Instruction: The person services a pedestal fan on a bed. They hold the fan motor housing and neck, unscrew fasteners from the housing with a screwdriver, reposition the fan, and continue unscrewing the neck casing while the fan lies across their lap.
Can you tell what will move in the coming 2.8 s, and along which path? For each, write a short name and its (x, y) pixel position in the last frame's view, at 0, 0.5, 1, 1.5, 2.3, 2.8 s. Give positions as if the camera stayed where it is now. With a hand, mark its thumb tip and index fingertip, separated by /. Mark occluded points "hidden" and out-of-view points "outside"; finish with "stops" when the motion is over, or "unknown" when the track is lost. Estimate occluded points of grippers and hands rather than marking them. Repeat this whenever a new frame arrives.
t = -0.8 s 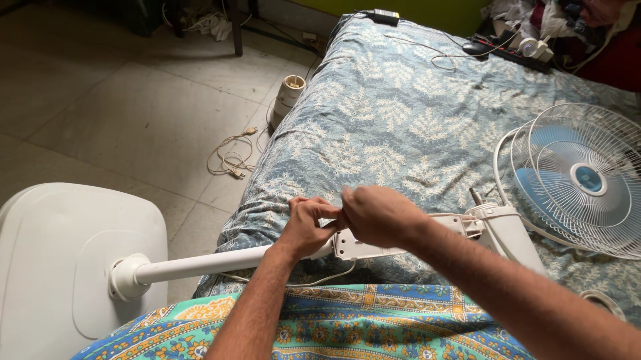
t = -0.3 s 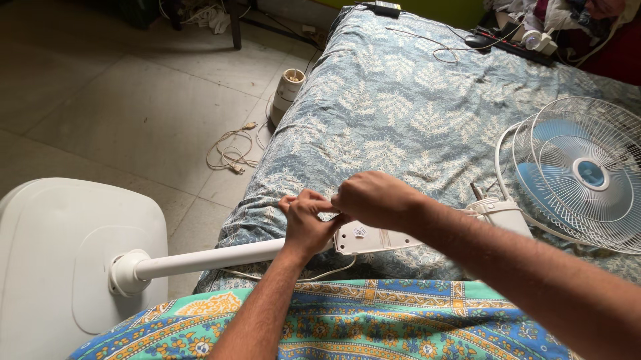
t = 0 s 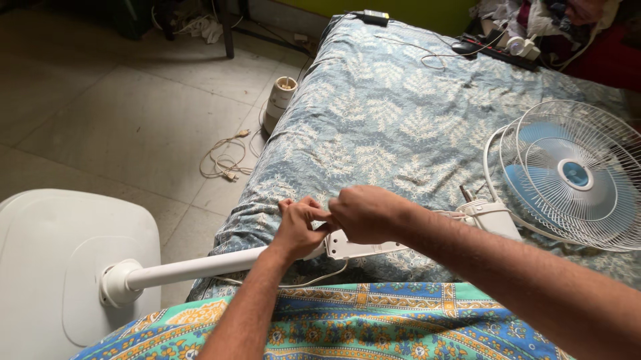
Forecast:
left hand: (341, 231)/(341, 225) (346, 224)/(331, 220) (336, 231)/(338, 223) (336, 233)/(332, 226) (337, 232)/(329, 217) (338, 229)/(335, 221)
right hand: (345, 223)/(348, 221) (330, 220)/(348, 218) (347, 218)/(352, 219) (333, 213)/(346, 216) stops

